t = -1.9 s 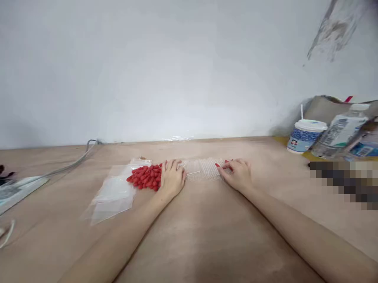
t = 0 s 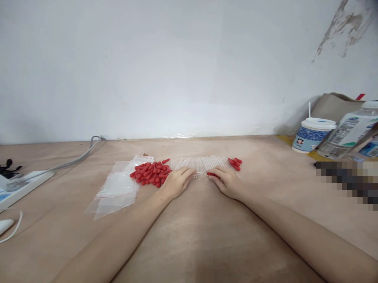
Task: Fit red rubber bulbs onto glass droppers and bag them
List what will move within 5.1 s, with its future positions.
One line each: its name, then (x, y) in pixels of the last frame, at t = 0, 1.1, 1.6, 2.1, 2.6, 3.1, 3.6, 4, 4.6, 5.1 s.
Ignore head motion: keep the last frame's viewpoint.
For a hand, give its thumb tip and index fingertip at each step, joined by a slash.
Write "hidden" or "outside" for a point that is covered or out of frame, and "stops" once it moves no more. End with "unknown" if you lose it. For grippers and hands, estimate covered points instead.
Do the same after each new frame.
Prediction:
red rubber bulb: (211, 174) (210, 177) (211, 179) (208, 181) (213, 175) (212, 179) (211, 180) (221, 164) (240, 147) hidden
clear glass dropper tube: (196, 173) (198, 176) (199, 178) (199, 180) (199, 177) (199, 180) (199, 180) (203, 167) hidden hidden
left hand: (193, 176)/(197, 173) (193, 179)/(200, 177) (193, 180)/(203, 178) (194, 182)/(202, 180) (192, 179)/(196, 175) (192, 181)/(197, 179) (193, 183)/(198, 181) (191, 173)/(193, 166) (191, 177)/(193, 175) (191, 177)/(193, 176)
right hand: (211, 177)/(206, 175) (209, 179)/(205, 179) (210, 180)/(206, 180) (207, 183)/(205, 183) (210, 177)/(209, 176) (208, 181)/(207, 182) (206, 183)/(205, 183) (212, 165)/(214, 158) (235, 150)/(239, 149) (238, 157)/(242, 157)

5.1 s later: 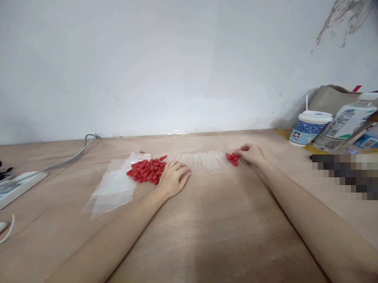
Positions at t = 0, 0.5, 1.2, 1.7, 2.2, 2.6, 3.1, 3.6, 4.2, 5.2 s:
red rubber bulb: hidden (234, 151) hidden hidden hidden (216, 172) (211, 180) stops
clear glass dropper tube: hidden hidden hidden hidden hidden (195, 174) (198, 180) stops
left hand: (189, 173)/(191, 172) (179, 162)/(177, 161) (185, 159)/(181, 161) (189, 159)/(183, 160) (187, 162)/(183, 165) (192, 174)/(193, 175) (195, 183)/(199, 180) (195, 185)/(203, 181) (197, 184)/(201, 181) (194, 185)/(197, 183)

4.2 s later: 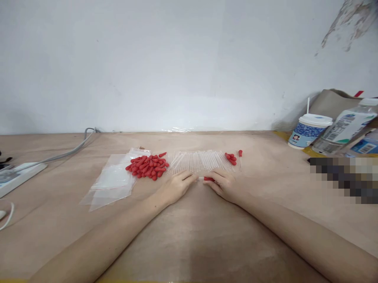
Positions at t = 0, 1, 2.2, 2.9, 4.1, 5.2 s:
red rubber bulb: (209, 178) (208, 180) (240, 151) hidden (240, 154) (240, 154)
clear glass dropper tube: (197, 178) (196, 180) hidden hidden (245, 165) (245, 165)
red rubber bulb: hidden hidden hidden hidden (213, 170) (207, 175)
left hand: (195, 182)/(200, 178) (193, 182)/(196, 180) (193, 182)/(196, 174) (190, 179)/(190, 175) (183, 159)/(181, 160) (184, 178)/(195, 174)
right hand: (207, 182)/(204, 181) (207, 181)/(204, 181) (235, 153)/(236, 151) (230, 155)/(236, 157) (211, 172)/(209, 172) (207, 178)/(203, 177)

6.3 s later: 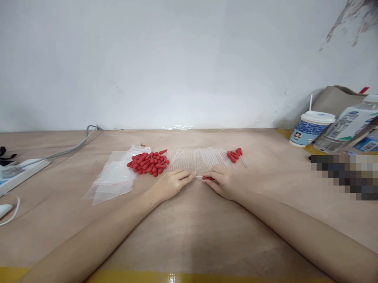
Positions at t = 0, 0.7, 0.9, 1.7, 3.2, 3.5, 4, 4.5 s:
red rubber bulb: (207, 178) (208, 177) (207, 177) (223, 150) hidden hidden hidden hidden
clear glass dropper tube: (196, 177) (196, 177) (196, 177) (204, 161) hidden hidden hidden hidden
left hand: (187, 179)/(199, 175) (191, 179)/(193, 178) (192, 180)/(194, 178) (190, 178)/(192, 168) (190, 178)/(192, 177) (190, 178)/(192, 177) (189, 178)/(192, 177) (176, 162)/(175, 162)
right hand: (205, 179)/(203, 180) (205, 179)/(205, 179) (204, 179)/(205, 180) (216, 151)/(219, 146) (234, 152)/(234, 155) (233, 151)/(234, 156) (233, 151)/(235, 156) (222, 146)/(222, 143)

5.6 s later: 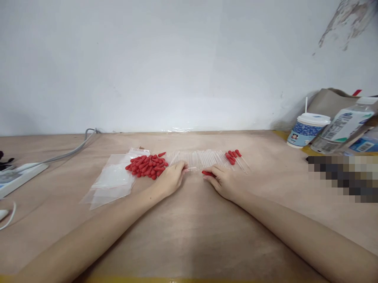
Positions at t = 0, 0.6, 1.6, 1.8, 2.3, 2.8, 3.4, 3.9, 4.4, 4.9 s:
red rubber bulb: (207, 173) (204, 177) (207, 177) (207, 179) (205, 179) (234, 133) (240, 147) (240, 149) (240, 151) (240, 154)
clear glass dropper tube: (189, 168) (193, 178) (195, 178) (195, 179) (194, 179) (229, 150) hidden hidden hidden (245, 165)
red rubber bulb: hidden hidden hidden hidden hidden hidden hidden (228, 156) (228, 155) (207, 168)
left hand: (187, 169)/(188, 170) (191, 180)/(197, 177) (191, 182)/(196, 177) (191, 182)/(195, 179) (193, 182)/(197, 179) (191, 179)/(194, 168) (192, 179)/(196, 179) (193, 180)/(196, 179) (192, 179)/(193, 178) (177, 157)/(172, 157)
right hand: (206, 175)/(202, 174) (205, 179)/(198, 177) (207, 178)/(203, 176) (206, 179)/(202, 180) (203, 182)/(201, 182) (230, 135)/(230, 133) (234, 150)/(236, 148) (237, 146)/(240, 148) (226, 156)/(232, 161) (211, 172)/(209, 168)

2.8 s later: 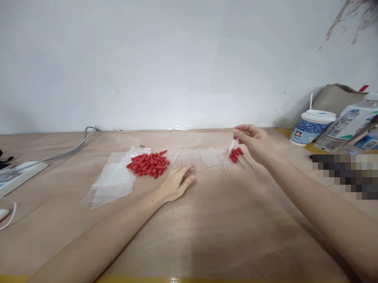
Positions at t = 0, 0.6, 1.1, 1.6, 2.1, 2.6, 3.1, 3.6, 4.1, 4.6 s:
red rubber bulb: (237, 130) (242, 145) (242, 146) (242, 149) (243, 152) stops
clear glass dropper tube: (231, 148) hidden hidden hidden (248, 163) stops
red rubber bulb: hidden hidden (230, 153) (230, 153) (208, 166) (209, 173) stops
left hand: (193, 177)/(195, 166) (194, 178)/(197, 177) (194, 178)/(198, 177) (193, 177)/(195, 176) (178, 154)/(173, 154) (181, 153)/(178, 154) (186, 177)/(195, 172) (190, 180)/(200, 175) (189, 182)/(202, 178) (190, 179)/(198, 174)
right hand: (233, 132)/(233, 131) (236, 147)/(238, 146) (238, 143)/(242, 146) (228, 154)/(234, 159) (213, 170)/(211, 166) (209, 177)/(206, 172) (209, 176)/(202, 174) (207, 179)/(202, 178) (211, 181)/(204, 181) (209, 179)/(204, 177)

